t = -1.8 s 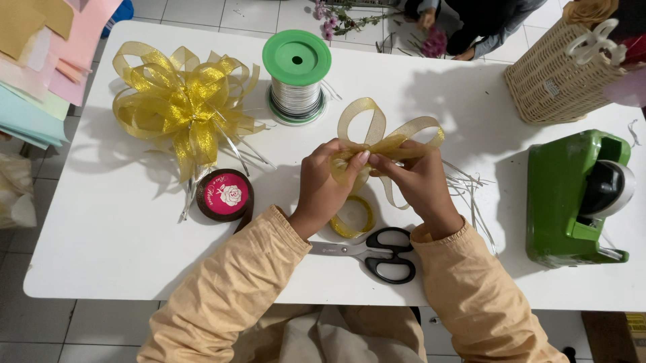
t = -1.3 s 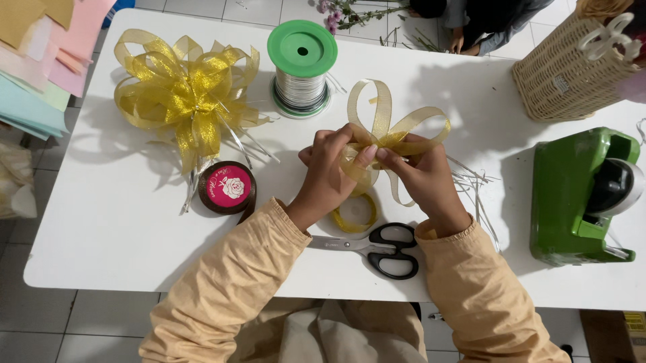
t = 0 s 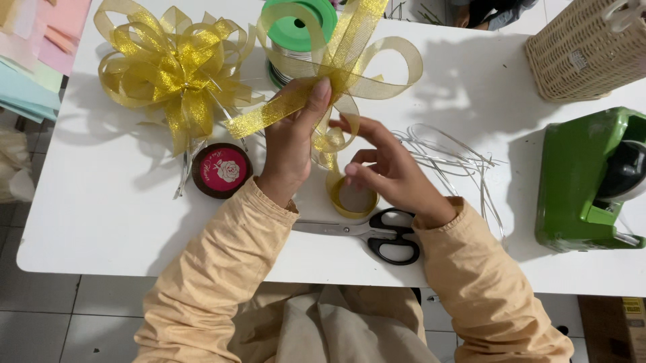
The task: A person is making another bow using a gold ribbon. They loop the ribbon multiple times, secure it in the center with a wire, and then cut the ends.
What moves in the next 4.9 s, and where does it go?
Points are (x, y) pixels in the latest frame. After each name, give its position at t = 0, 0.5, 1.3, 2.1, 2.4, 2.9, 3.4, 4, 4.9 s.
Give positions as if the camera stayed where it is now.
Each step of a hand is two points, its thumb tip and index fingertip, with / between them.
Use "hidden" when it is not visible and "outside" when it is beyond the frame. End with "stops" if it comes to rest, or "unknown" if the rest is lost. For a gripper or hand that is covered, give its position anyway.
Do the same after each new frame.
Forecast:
looped gold ribbon bow: (333, 77) (334, 80) (338, 82) (339, 85) (341, 84) (376, 112) (374, 113) (374, 114) (369, 115)
silver wire tie: hidden hidden hidden (468, 97) (513, 96) (545, 114) (485, 144) (444, 142) (378, 174)
left hand: (323, 84)/(325, 80) (322, 82)/(325, 75) (334, 85)/(329, 87) (332, 90)/(327, 94) (334, 91)/(330, 96) (371, 117)/(363, 127) (370, 121)/(364, 129) (371, 124)/(366, 128) (366, 119)/(360, 128)
right hand: (353, 164)/(345, 115) (365, 138)/(365, 139) (456, 120)/(456, 119) (481, 114)/(482, 118) (530, 96)/(522, 113) (561, 107)/(553, 137) (542, 169)/(529, 156) (490, 157)/(481, 151) (393, 190)/(391, 182)

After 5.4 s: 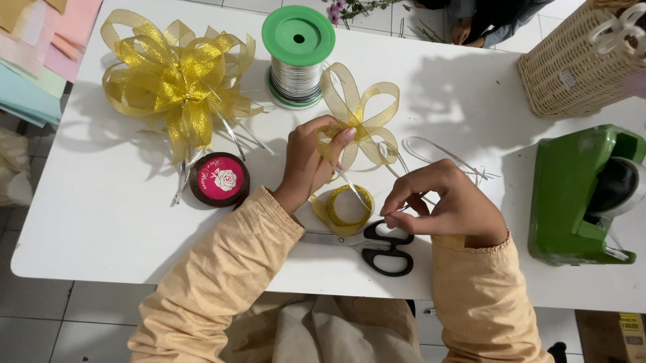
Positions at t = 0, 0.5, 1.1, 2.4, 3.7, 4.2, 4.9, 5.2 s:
looped gold ribbon bow: (358, 124) (354, 124) (361, 122) (375, 136) (362, 114) (365, 120) (373, 130) (378, 128)
silver wire tie: (365, 202) (384, 157) (361, 154) (382, 140) (378, 133) (381, 140) (383, 141) (389, 140)
left hand: (354, 128)/(347, 137) (349, 133)/(343, 137) (360, 130)/(353, 135) (373, 146)/(366, 149) (354, 123)/(353, 124) (356, 124)/(352, 127) (367, 137)/(363, 141) (369, 137)/(366, 140)
right hand: (383, 220)/(385, 219) (406, 169)/(405, 168) (371, 157)/(370, 158) (394, 130)/(397, 135) (392, 134)/(392, 133) (397, 132)/(396, 136) (400, 132)/(395, 135) (406, 129)/(406, 133)

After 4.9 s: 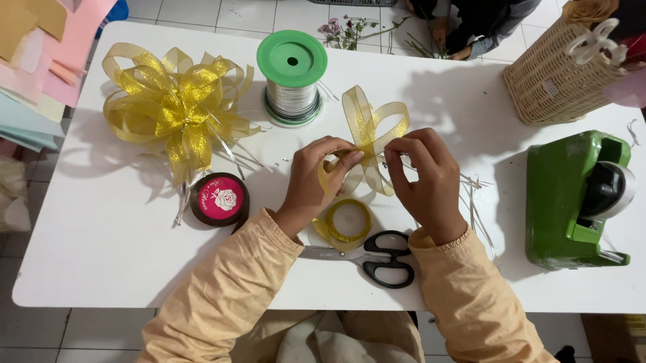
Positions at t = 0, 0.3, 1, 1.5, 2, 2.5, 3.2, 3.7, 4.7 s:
looped gold ribbon bow: (367, 144) (372, 142) (370, 152) (371, 142) (377, 145) (382, 152) (383, 152) (377, 146) (353, 163)
silver wire tie: (378, 154) (383, 153) (372, 157) (371, 155) (374, 160) (384, 163) (381, 161) (377, 154) (405, 176)
left hand: (361, 151)/(358, 155) (364, 151)/(361, 155) (364, 161)/(364, 160) (357, 150)/(355, 150) (369, 158)/(367, 156) (370, 159)/(368, 159) (374, 165)/(374, 160) (363, 153)/(367, 150) (359, 152)/(365, 154)
right hand: (393, 145)/(389, 148) (399, 143)/(399, 147) (386, 151)/(379, 145) (381, 150)/(384, 148) (374, 158)/(383, 158) (390, 159)/(401, 127) (381, 160)/(415, 126) (382, 152)/(404, 147) (384, 173)/(392, 173)

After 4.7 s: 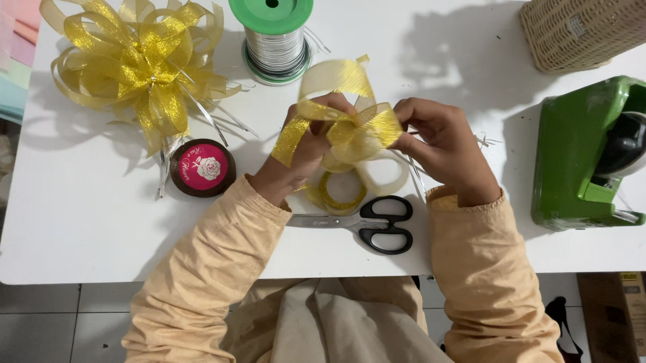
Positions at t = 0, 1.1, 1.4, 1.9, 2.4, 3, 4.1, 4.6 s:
looped gold ribbon bow: (345, 123) (354, 162) (364, 224) (353, 157) (336, 105) (334, 97) (331, 192) (307, 193)
silver wire tie: (404, 136) (328, 108) (364, 144) (409, 101) (379, 105) (409, 84) (432, 127) (406, 123)
left hand: (352, 111)/(359, 113) (360, 125)/(362, 137) (394, 189)/(396, 183) (371, 145)/(370, 157) (334, 93)/(333, 94) (321, 91)/(322, 88) (362, 186)/(373, 173) (326, 180)/(357, 169)
right hand: (380, 134)/(389, 134) (380, 129)/(360, 138) (358, 136)/(342, 140) (401, 102)/(395, 100) (397, 112)/(397, 119) (449, 72)/(439, 86) (487, 85)/(464, 83) (440, 87)/(438, 76)

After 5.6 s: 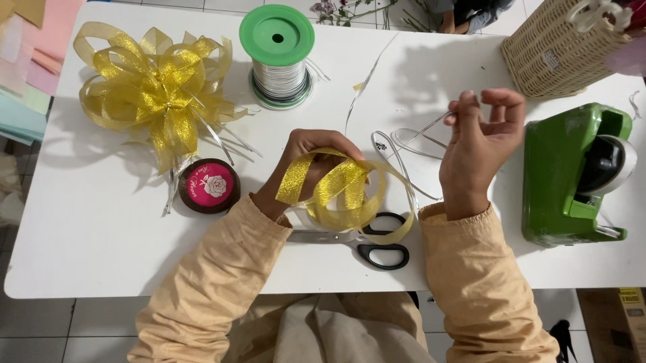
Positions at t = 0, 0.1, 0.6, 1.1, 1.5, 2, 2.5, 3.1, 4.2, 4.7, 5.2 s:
looped gold ribbon bow: (343, 190) (349, 186) (316, 189) (310, 197) (291, 183) (256, 161) (293, 115) (330, 182) (280, 175) (324, 186) (318, 186)
silver wire tie: (409, 139) (419, 136) (393, 145) (362, 125) (348, 159) (350, 132) (366, 116) (379, 153) (362, 147) (372, 165) (367, 150)
left hand: (357, 161)/(361, 161) (361, 158)/(361, 157) (333, 161)/(342, 158) (321, 181)/(349, 184) (311, 187)/(337, 163) (266, 147)/(295, 125) (301, 117)/(306, 120) (351, 160)/(359, 150) (267, 174)/(317, 151) (356, 178)/(362, 166) (341, 185)/(352, 171)
right hand: (468, 92)/(486, 94) (486, 92)/(502, 106) (429, 103)/(445, 97) (391, 191)/(376, 111) (358, 189)/(357, 160) (398, 134)/(401, 157) (401, 119)/(395, 134) (378, 163)/(361, 137) (406, 143)/(410, 150) (378, 173)/(360, 122) (364, 174)/(354, 136)

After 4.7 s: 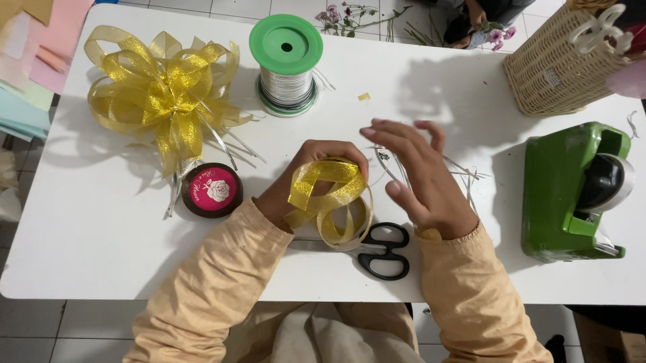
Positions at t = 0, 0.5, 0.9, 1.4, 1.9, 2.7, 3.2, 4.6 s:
looped gold ribbon bow: (329, 196) (324, 196) (328, 198) (333, 190) (334, 199) (339, 196) (344, 199) (411, 161)
silver wire tie: (378, 176) (372, 162) (378, 164) (382, 160) (382, 173) (380, 171) (387, 176) (390, 208)
left hand: (361, 189)/(368, 178) (347, 196)/(358, 182) (352, 196)/(363, 182) (342, 194)/(362, 164) (354, 198)/(367, 185) (365, 200)/(370, 178) (374, 196)/(375, 183) (332, 173)/(329, 98)
right hand: (384, 185)/(367, 134) (369, 186)/(359, 147) (374, 182)/(367, 151) (377, 173)/(367, 148) (383, 172)/(380, 166) (374, 180)/(371, 160) (378, 182)/(376, 169) (413, 146)/(407, 146)

